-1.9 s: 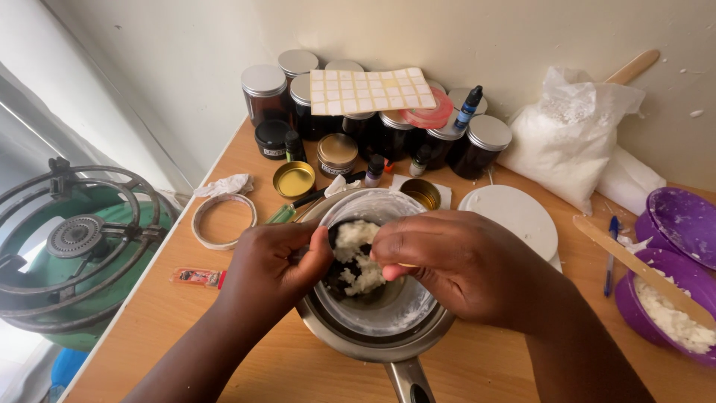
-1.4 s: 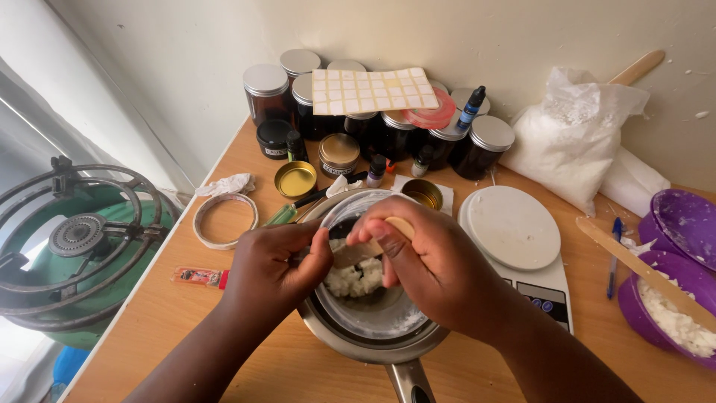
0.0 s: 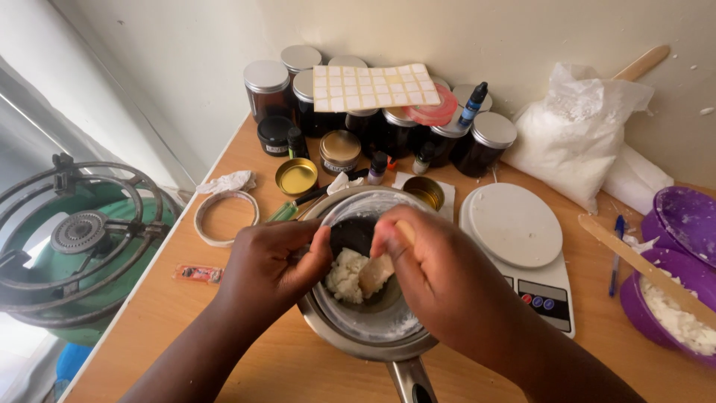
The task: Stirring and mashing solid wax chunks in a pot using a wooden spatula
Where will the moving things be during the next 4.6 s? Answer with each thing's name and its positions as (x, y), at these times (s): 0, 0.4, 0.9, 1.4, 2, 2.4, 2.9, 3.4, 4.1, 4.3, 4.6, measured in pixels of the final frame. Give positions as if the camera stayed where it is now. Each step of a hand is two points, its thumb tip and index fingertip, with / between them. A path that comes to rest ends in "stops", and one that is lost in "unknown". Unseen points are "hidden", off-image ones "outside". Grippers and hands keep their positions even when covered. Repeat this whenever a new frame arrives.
wooden spatula: (383, 263) (377, 263) (391, 255) (376, 240) (380, 240) (382, 250) (381, 243) (394, 249) (404, 232) (387, 245) (388, 277)
left hand: (328, 232)/(299, 265) (330, 230)/(294, 265) (332, 236)/(306, 269) (333, 234)/(301, 267) (332, 232)/(296, 265) (332, 234)/(297, 267) (332, 232)/(306, 267) (332, 234)/(303, 269) (336, 243)/(311, 272) (336, 241)/(315, 271) (331, 233)/(303, 268)
right hand: (385, 227)/(380, 255) (409, 260)/(373, 266) (382, 237)/(380, 260) (389, 230)/(367, 239) (403, 254)/(368, 247) (392, 223)/(375, 243) (395, 227)/(372, 237) (391, 259)/(380, 257) (397, 229)/(388, 238) (407, 233)/(381, 238) (382, 286)/(369, 291)

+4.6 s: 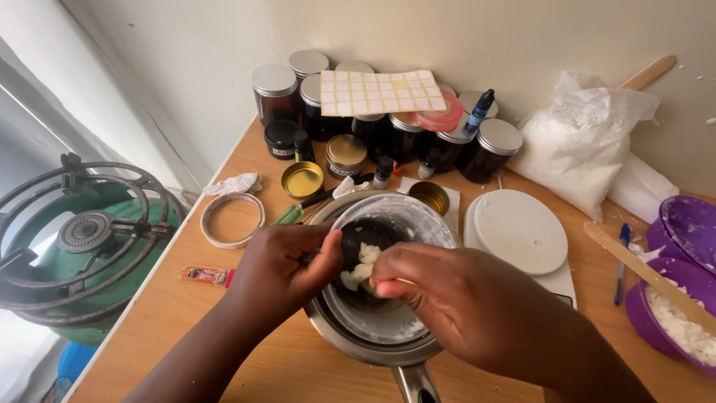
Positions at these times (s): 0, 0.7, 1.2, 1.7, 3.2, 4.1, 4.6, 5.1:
wooden spatula: (397, 281) (380, 255) (376, 261) (391, 250) (386, 252) (385, 244) (401, 243) (391, 253)
right hand: (391, 289)/(377, 295) (388, 239)/(368, 252) (429, 272)/(384, 278) (395, 231)/(380, 248) (394, 230)/(375, 244) (399, 228)/(379, 241) (398, 251)/(393, 261) (392, 231)/(382, 254)

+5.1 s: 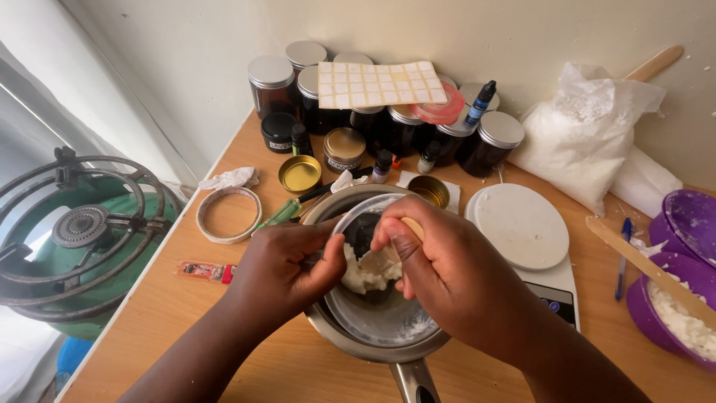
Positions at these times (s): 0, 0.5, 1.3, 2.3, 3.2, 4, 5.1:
wooden spatula: (389, 250) (393, 242) (389, 268) (392, 249) (388, 232) (381, 239) (397, 234)
right hand: (390, 227)/(380, 250) (388, 247)/(374, 249) (402, 253)/(380, 260) (392, 248)/(366, 259) (396, 234)/(372, 239) (430, 249)/(380, 238) (402, 231)/(383, 246)

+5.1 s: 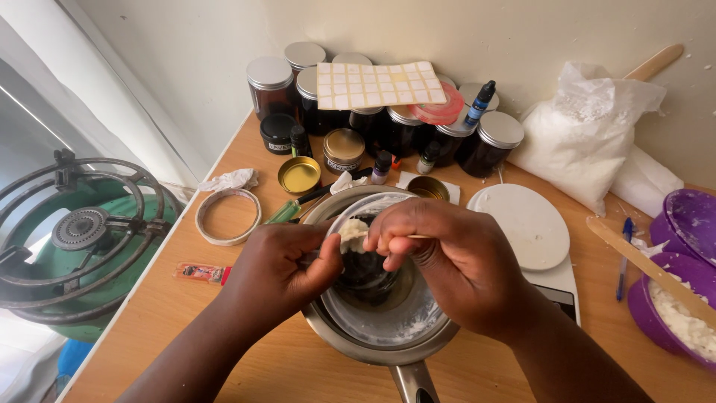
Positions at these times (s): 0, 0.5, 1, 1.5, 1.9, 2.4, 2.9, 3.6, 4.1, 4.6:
wooden spatula: (394, 236) (385, 249) (387, 236) (404, 244) (389, 230) (383, 262) (403, 263) (399, 253) (400, 259) (388, 250)
left hand: (338, 239)/(308, 269) (334, 236)/(303, 270) (335, 237)/(301, 266) (333, 230)/(299, 268) (333, 227)/(301, 265) (331, 230)/(294, 263) (328, 229)/(291, 261) (332, 232)/(292, 264) (333, 234)/(302, 272) (333, 232)/(297, 268)
right hand: (399, 233)/(380, 249) (392, 211)/(384, 237) (392, 240)/(374, 234) (404, 212)/(397, 237) (399, 218)/(377, 229) (409, 260)/(382, 264) (404, 267)/(395, 269) (413, 253)/(393, 264) (392, 242)/(385, 251) (383, 253)/(363, 257)

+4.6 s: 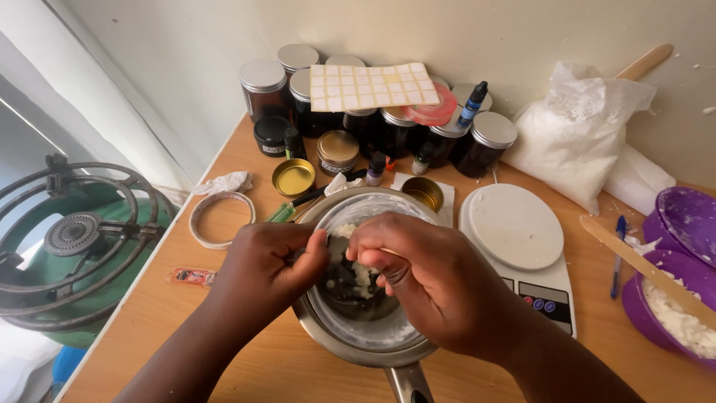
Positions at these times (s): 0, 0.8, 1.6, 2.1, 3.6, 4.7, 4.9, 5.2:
wooden spatula: (378, 253) (385, 255) (380, 266) (374, 253) (349, 261) (387, 250) (395, 236) (387, 249)
right hand: (373, 256)/(353, 260) (379, 258)/(359, 267) (373, 266)/(360, 284) (407, 251)/(384, 256) (380, 255)/(363, 268) (391, 217)/(382, 233) (414, 206)/(395, 217) (374, 251)/(372, 270)

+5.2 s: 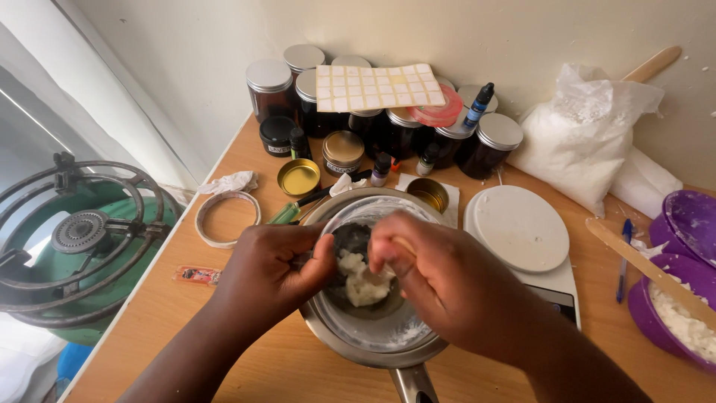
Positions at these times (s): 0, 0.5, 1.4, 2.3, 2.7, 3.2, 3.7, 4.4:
wooden spatula: (396, 249) (373, 248) (393, 261) (384, 258) (375, 233) (386, 240) (382, 241) (533, 180)
clear plastic measuring jug: (380, 275) (379, 276) (382, 282) (380, 274) (379, 273) (380, 272) (387, 273) (396, 292)
left hand: (331, 241)/(298, 273) (331, 240)/(295, 272) (333, 245)/(301, 275) (329, 241)/(292, 271) (330, 241)/(294, 270) (329, 239)/(293, 269) (330, 241)/(297, 270) (348, 261)/(318, 284)
right hand: (383, 251)/(380, 270) (383, 246)/(358, 248) (386, 251)/(377, 269) (386, 229)/(378, 250) (394, 233)/(373, 230) (405, 249)/(384, 242) (420, 203)/(411, 221) (624, 101)/(597, 122)

